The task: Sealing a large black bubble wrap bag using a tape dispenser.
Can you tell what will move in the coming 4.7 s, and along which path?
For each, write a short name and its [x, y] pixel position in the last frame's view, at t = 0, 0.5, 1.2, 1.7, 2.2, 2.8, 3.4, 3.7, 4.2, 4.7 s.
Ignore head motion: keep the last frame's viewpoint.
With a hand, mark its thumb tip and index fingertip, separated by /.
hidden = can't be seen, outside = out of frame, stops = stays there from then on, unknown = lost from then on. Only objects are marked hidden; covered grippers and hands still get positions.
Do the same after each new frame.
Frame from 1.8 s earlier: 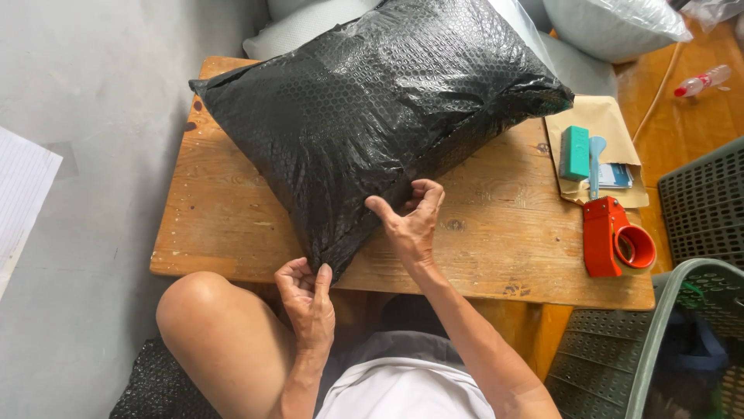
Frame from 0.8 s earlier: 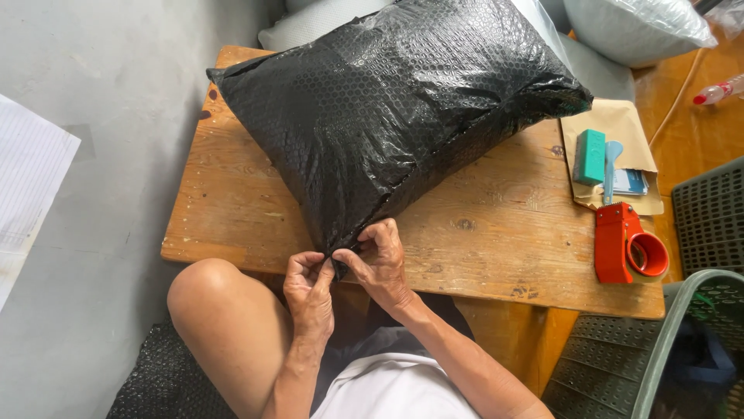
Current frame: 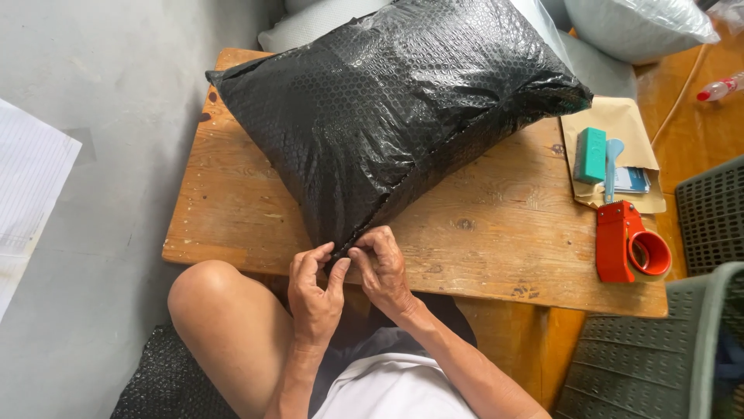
large black bubble wrap bag: [395, 105] [398, 105] [394, 117] [406, 112] [404, 113] [388, 117] [350, 111] [342, 113] [349, 109] [348, 107]
small piece of clear tape: hidden hidden hidden [626, 318] [631, 318] [512, 264] [319, 255] [312, 258] [316, 252] [315, 251]
left hand: [346, 262]/[332, 246] [342, 265]/[333, 260] [335, 255]/[308, 245] [328, 253]/[302, 242] [333, 252]/[306, 242] [339, 260]/[319, 247] [320, 258]/[306, 245] [319, 258]/[307, 244] [323, 256]/[313, 241] [333, 258]/[309, 244]
right hand: [354, 247]/[359, 250] [361, 258]/[349, 245] [520, 294]/[520, 293] [639, 330]/[624, 326] [635, 326]/[646, 340] [514, 268]/[541, 245] [317, 253]/[286, 230] [315, 258]/[279, 237] [319, 255]/[282, 232] [312, 253]/[277, 219]

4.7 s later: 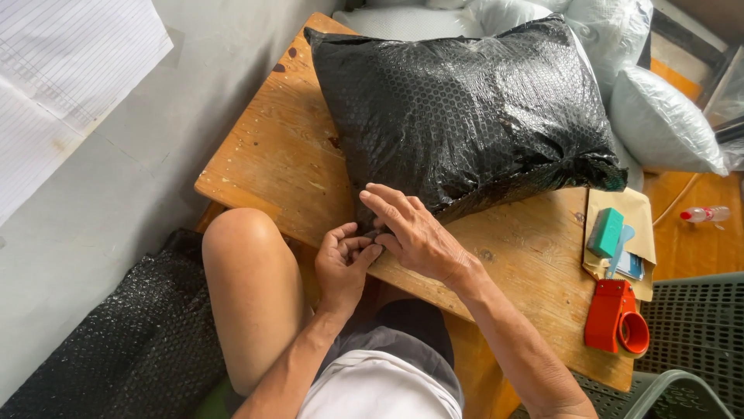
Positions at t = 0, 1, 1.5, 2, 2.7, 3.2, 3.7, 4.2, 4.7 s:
left hand: [380, 247]/[358, 226] [375, 241]/[351, 234] [371, 237]/[342, 232] [383, 219]/[365, 220] [377, 206]/[367, 219] [361, 212]/[366, 220] [383, 216]/[367, 217] [387, 233]/[369, 219] [355, 215]/[359, 226]
right hand: [376, 237]/[364, 194] [393, 232]/[424, 227] [384, 234]/[419, 234] [386, 233]/[412, 236] stops

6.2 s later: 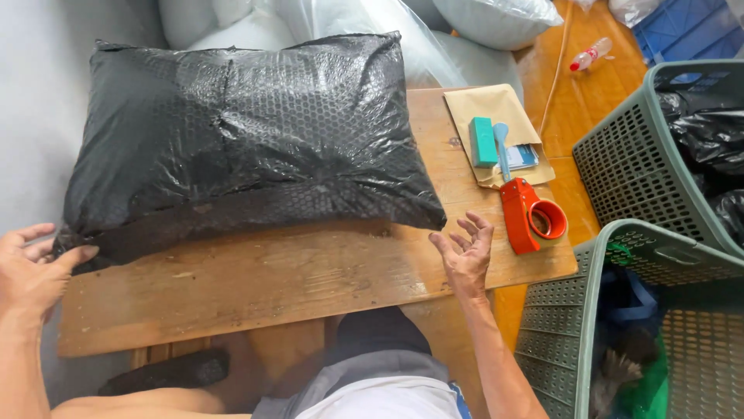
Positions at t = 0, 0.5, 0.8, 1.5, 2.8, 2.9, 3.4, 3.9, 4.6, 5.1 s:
red tape dispenser: [529, 215] [529, 215] [529, 215] [529, 215] [529, 215] [529, 215] [527, 209] [492, 265] [409, 340] [401, 348]
left hand: [94, 249]/[51, 227] [134, 202]/[93, 156] [400, 251]/[415, 233] [398, 235]/[407, 230] [401, 228]/[404, 223] [401, 230]/[404, 222] [402, 232]/[411, 219] [412, 229]/[416, 207] [349, 286]/[378, 271] [351, 295]/[362, 279]
right hand: [433, 235]/[469, 215] [397, 260]/[415, 250] [407, 258]/[417, 255] [414, 251]/[420, 258] [418, 258]/[422, 256] [420, 259]/[421, 261] [514, 219]/[546, 211] [489, 276]/[498, 276] [414, 354]/[407, 344] [405, 365]/[393, 348]

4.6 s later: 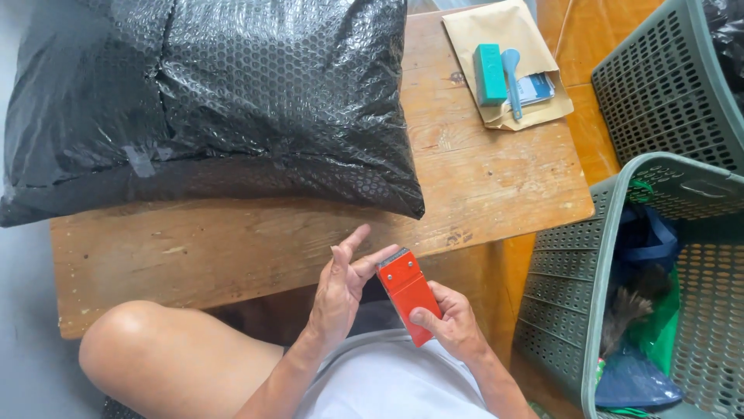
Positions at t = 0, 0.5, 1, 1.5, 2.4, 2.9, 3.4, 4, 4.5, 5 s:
red tape dispenser: [409, 293] [398, 303] [388, 304] [383, 304] [391, 308] [391, 299] stops
left hand: [335, 249]/[369, 227] [339, 257]/[354, 236] [355, 260]/[351, 241] [348, 262]/[338, 241] [302, 262]/[362, 255] [308, 268]/[361, 252] [360, 283]/[330, 236] [367, 285]/[332, 235] [354, 285]/[353, 249] [375, 283]/[337, 233]
right hand: [413, 310]/[406, 299] [403, 323]/[391, 304] [386, 339]/[393, 321] [378, 340]/[408, 324] [389, 343]/[407, 328] [386, 332]/[404, 319] [381, 334]/[397, 321] [383, 337]/[399, 324] [385, 336]/[404, 322] [390, 335]/[408, 320]

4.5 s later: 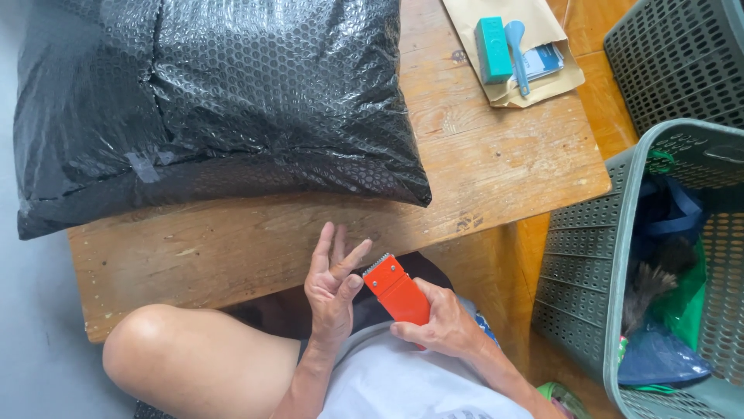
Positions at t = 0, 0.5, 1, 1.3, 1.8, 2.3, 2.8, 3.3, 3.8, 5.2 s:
red tape dispenser: [396, 293] [399, 291] [398, 292] [397, 291] [400, 292] [413, 297] [420, 304] [420, 299] [423, 304] [549, 145]
left hand: [358, 278]/[356, 241] [380, 274]/[339, 227] [377, 278]/[340, 227] [381, 272]/[347, 231] [380, 259]/[356, 235] [397, 262]/[392, 247] [400, 265]/[400, 256] [406, 265]/[408, 262] [403, 261]/[409, 264] [348, 245]/[356, 217]
right hand: [394, 327]/[412, 312] [399, 325]/[416, 309] [394, 325]/[414, 312] [393, 324]/[407, 311] [392, 324]/[410, 309] [399, 325]/[414, 316] [403, 330]/[419, 323] [400, 326]/[415, 317] [404, 326]/[412, 318] [510, 162]/[552, 155]

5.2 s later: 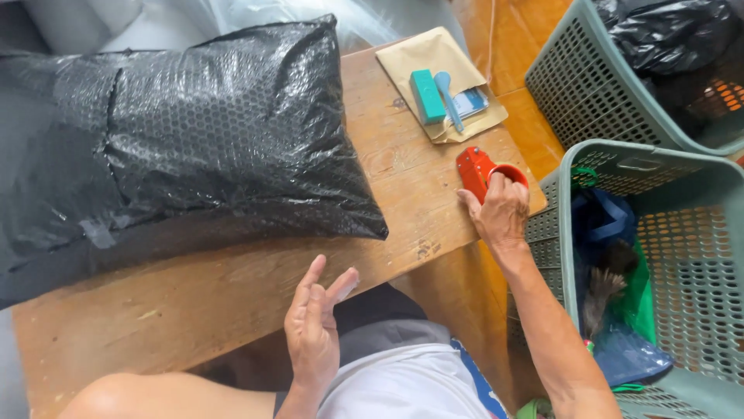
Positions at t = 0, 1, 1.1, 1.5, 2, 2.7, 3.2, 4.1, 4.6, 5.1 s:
small piece of clear tape: [346, 287] [359, 299] [360, 298] [358, 300] [364, 301] [362, 299] [360, 290] [383, 228] [355, 213] [349, 210]
left hand: [313, 288]/[320, 260] [347, 326]/[336, 273] [348, 327]/[335, 277] [352, 332]/[330, 284] [324, 327]/[308, 268] [359, 298]/[329, 263] [350, 293]/[325, 262] [339, 217]/[358, 187] [338, 195]/[357, 175] [334, 190]/[352, 168]
right hand: [458, 193]/[492, 183] [365, 286]/[365, 281] [365, 291]/[366, 285] [366, 300]/[368, 298] [375, 299]/[379, 296] [362, 285]/[368, 273] [365, 287]/[370, 265] [396, 222]/[412, 206] [362, 210]/[379, 189] [347, 209]/[371, 187]

